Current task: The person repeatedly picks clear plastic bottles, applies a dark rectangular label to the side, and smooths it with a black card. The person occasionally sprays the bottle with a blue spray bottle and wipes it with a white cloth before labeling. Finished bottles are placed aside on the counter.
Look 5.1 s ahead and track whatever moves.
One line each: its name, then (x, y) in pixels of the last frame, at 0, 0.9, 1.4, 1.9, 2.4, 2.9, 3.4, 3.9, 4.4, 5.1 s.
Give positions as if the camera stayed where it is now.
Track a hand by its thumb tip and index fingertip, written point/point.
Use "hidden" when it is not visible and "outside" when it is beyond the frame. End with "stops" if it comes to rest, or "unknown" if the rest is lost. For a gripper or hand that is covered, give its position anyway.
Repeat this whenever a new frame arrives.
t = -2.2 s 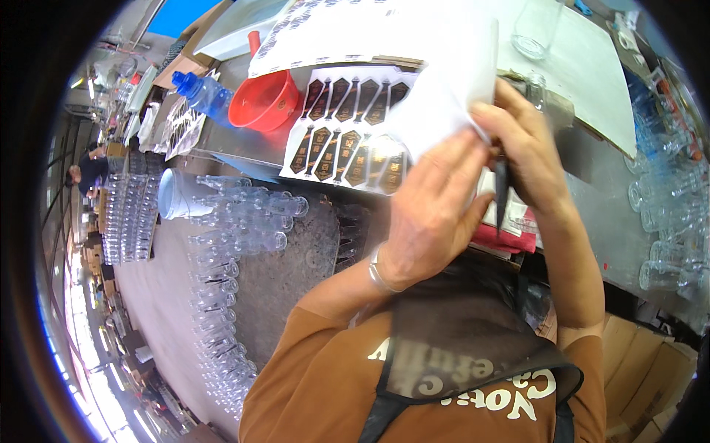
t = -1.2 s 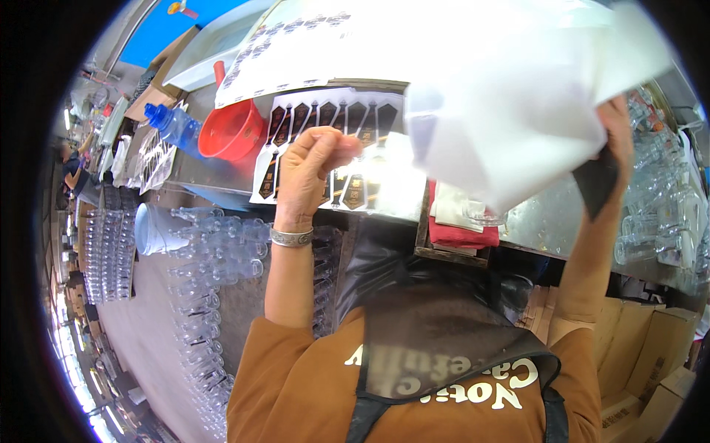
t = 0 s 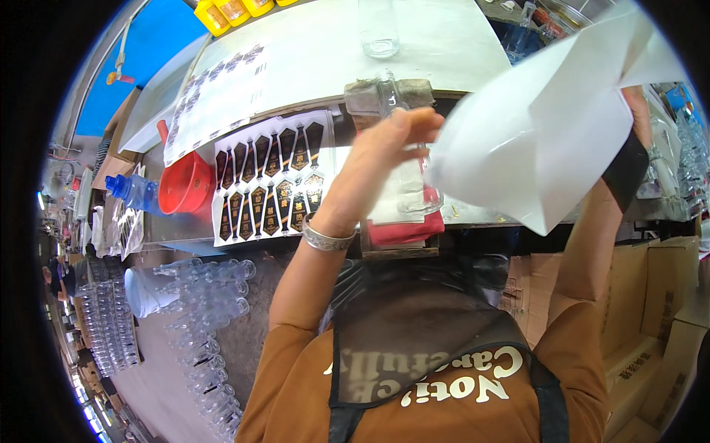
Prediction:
white backing sheet: (538, 138) (605, 72) (649, 139) hidden hidden hidden hidden hidden hidden hidden
black smoothing card: (626, 169) (678, 152) (507, 227) (493, 230) (482, 233) (473, 235) (471, 222) (448, 220) (443, 219) (449, 234)
black tie-shaped label: hidden (322, 123) (426, 216) (331, 159) (353, 167) (374, 157) (412, 176) (397, 154) stops
clear bottle: (408, 161) (408, 161) (408, 161) (399, 158) (399, 156) (402, 138) (402, 138) (402, 138) (402, 138) (398, 147)
left hand: (400, 112)/(431, 111) (324, 124)/(351, 111) (432, 230)/(429, 235) (336, 162)/(351, 156) (372, 178)/(372, 158) (391, 182)/(391, 160) (397, 179)/(390, 178) (408, 101)/(408, 91) (362, 113)/(362, 132) (395, 126)/(377, 100)
right hand: (624, 88)/(617, 49) (660, 102)/(659, 79) (433, 190)/(399, 159) (409, 215)/(424, 149) (410, 213)/(425, 150) (430, 196)/(428, 144) (423, 174)/(418, 171) (412, 158)/(405, 165) (410, 153)/(399, 155) (410, 179)/(406, 180)

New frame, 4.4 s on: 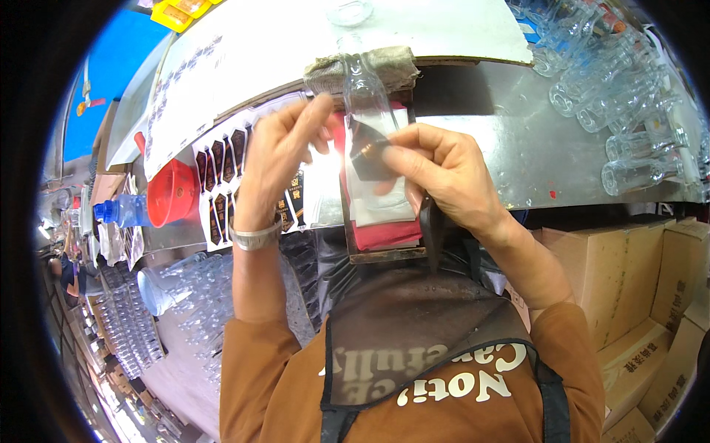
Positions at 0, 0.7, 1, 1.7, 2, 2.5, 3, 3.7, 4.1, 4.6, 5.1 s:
black smoothing card: (432, 230) (441, 242) (459, 216) (444, 222) (444, 223) (440, 223) (442, 221) (434, 151) (430, 151) (431, 166) (435, 160)
black tie-shaped label: (372, 153) (377, 147) (376, 149) (380, 145) (378, 139) (378, 137) (378, 135) (386, 152) (388, 153) (390, 155) (386, 151)
clear bottle: (372, 127) (376, 136) stops
left hand: (325, 103)/(332, 121) (370, 109)/(344, 80) (370, 123)/(363, 79) (376, 141)/(359, 91) (377, 162)/(345, 116) (379, 163)/(346, 115) (380, 164)/(347, 114) (376, 120)/(347, 94) (380, 119)/(351, 94) (384, 129)/(349, 94) (357, 102)/(348, 96)
right hand: (385, 151)/(373, 151) (391, 179)/(388, 176) (416, 146)/(419, 134) (399, 166)/(398, 119) (396, 166)/(398, 122) (394, 164)/(397, 117) (394, 165)/(398, 122) (370, 86)/(386, 96) (368, 84)/(387, 93) (369, 105)/(385, 94) (374, 93)/(384, 98)

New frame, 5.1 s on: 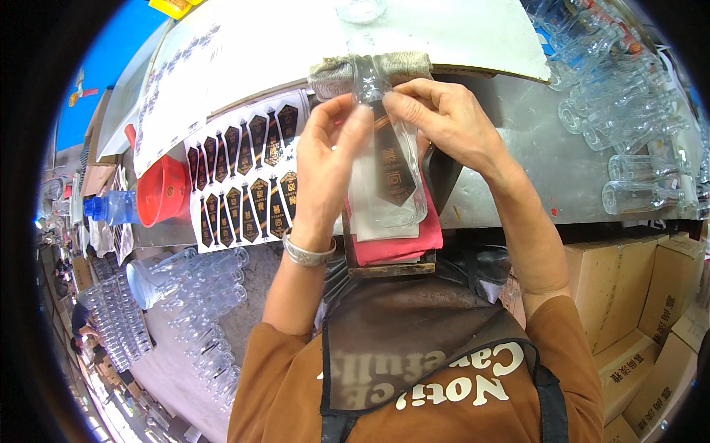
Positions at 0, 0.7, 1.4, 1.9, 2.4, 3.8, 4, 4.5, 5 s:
black smoothing card: (443, 177) (467, 142) (411, 63) (391, 60) (415, 63) (448, 226) (448, 226) (413, 129) (390, 187)
black tie-shaped label: (392, 164) (391, 165) (392, 164) (392, 166) (389, 157) (385, 149) (385, 150) (390, 164) (388, 160)
clear bottle: (387, 153) (385, 154) (388, 155) (386, 155) (385, 145) (384, 145) (384, 145) (385, 153) (375, 134)
left hand: (365, 110)/(353, 101) (366, 98)/(354, 99) (383, 103)/(358, 92) (380, 103)/(360, 93) (365, 96)/(360, 94) (383, 180)/(358, 137) (383, 180)/(358, 138) (384, 184)/(359, 139) (394, 217)/(328, 140)
right hand: (384, 102)/(393, 105) (479, 73)/(450, 85) (405, 55)/(386, 31) (382, 54)/(362, 29) (411, 56)/(409, 26) (404, 173)/(405, 156) (404, 173)/(405, 156) (418, 123)/(400, 95) (389, 172)/(372, 163)

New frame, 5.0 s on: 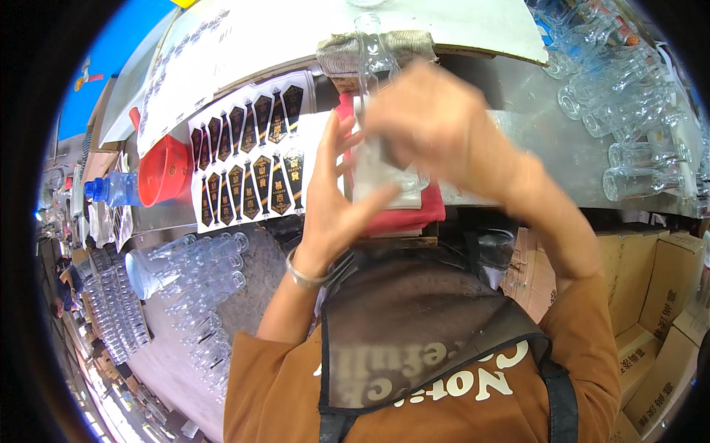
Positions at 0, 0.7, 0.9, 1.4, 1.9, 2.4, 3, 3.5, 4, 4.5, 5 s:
black smoothing card: (394, 150) (385, 179) (382, 188) (376, 209) (411, 40) (473, 111) (436, 135) (441, 128) (395, 68) (429, 56) (465, 192)
black tie-shaped label: (389, 132) (384, 126) (386, 127) (407, 113) (409, 133) (399, 145) (390, 146) (388, 140) (392, 129) (397, 121) (407, 126)
clear bottle: (379, 105) (387, 121) (383, 122) (392, 112) (398, 121) (393, 130) (388, 132) (388, 128) (387, 126) (391, 122) (398, 113)
left hand: (396, 187)/(333, 111) (390, 189)/(342, 113) (387, 190)/(332, 118) (401, 193)/(359, 129) (393, 195)/(351, 121) (366, 56)/(378, 93) (361, 59)/(391, 89) (344, 68)/(379, 78) (390, 193)/(333, 117) (403, 194)/(333, 120) (423, 188)/(352, 99)
right hand: (393, 135)/(376, 124) (440, 137)/(427, 117) (440, 195)/(423, 182) (392, 219)/(385, 203) (409, 32)/(408, 7) (461, 56)/(436, 79) (381, 60)/(401, 102) (399, 60)/(392, 94) (404, 56)/(382, 33) (413, 85)/(404, 68) (446, 129)/(419, 146)

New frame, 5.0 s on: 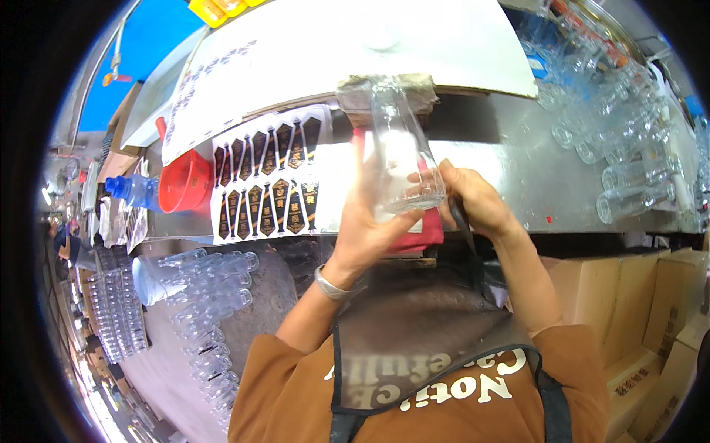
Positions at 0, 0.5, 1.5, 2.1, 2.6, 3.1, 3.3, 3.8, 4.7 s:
black smoothing card: (460, 219) (483, 229) (477, 204) hidden hidden (459, 241) (446, 217) (440, 214) (420, 124)
transparent barcode label: hidden hidden hidden (306, 130) (390, 159) (394, 161) (396, 161) (393, 154) (397, 160)
left hand: (422, 214)/(363, 135) (212, 150)/(186, 143) (213, 145)/(193, 129) (313, 140)/(308, 118) (398, 196)/(406, 163) (373, 165)/(375, 131) (389, 171)/(387, 135) unknown
right hand: (443, 163)/(421, 179) (466, 181)/(469, 168) (468, 162)/(469, 149) (418, 217)/(422, 158) (415, 216)/(421, 158) (429, 188)/(430, 146) (411, 161)/(416, 137) (405, 165)/(411, 138) (426, 123)/(423, 100)

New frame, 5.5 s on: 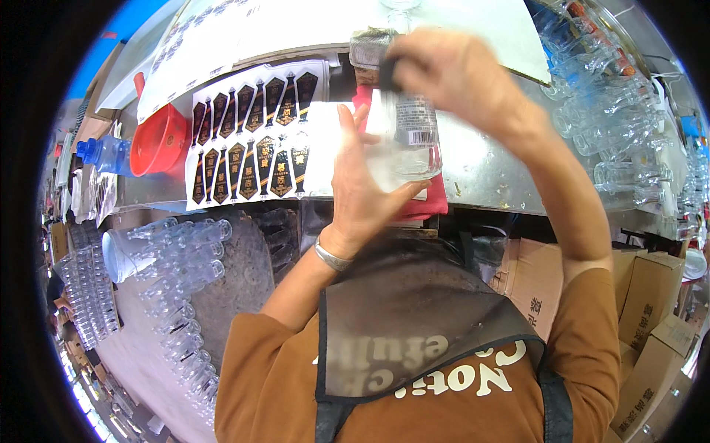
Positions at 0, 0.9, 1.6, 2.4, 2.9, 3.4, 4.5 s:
black smoothing card: (394, 72) (450, 86) (471, 91) (494, 98) (496, 110) (614, 120) (439, 212)
clear bottle: (407, 116) (393, 117) (397, 107) (213, 265) hidden hidden hidden
transparent barcode label: (415, 119) (399, 122) (409, 122) hidden hidden hidden hidden
clear bottle: hidden hidden hidden hidden hidden (585, 113) (403, 104)
left hand: (420, 180)/(340, 102) (398, 191)/(341, 110) (415, 30)/(390, 18) (194, 261)/(186, 262) (198, 263)/(187, 266) (186, 162)/(169, 148) (390, 129)/(373, 97)
right hand: (406, 81)/(403, 67) (458, 90)/(461, 74) (413, 223)/(407, 212) (507, 84)/(495, 69) (513, 92)/(501, 72) (623, 84)/(629, 86) (421, 160)/(429, 117)

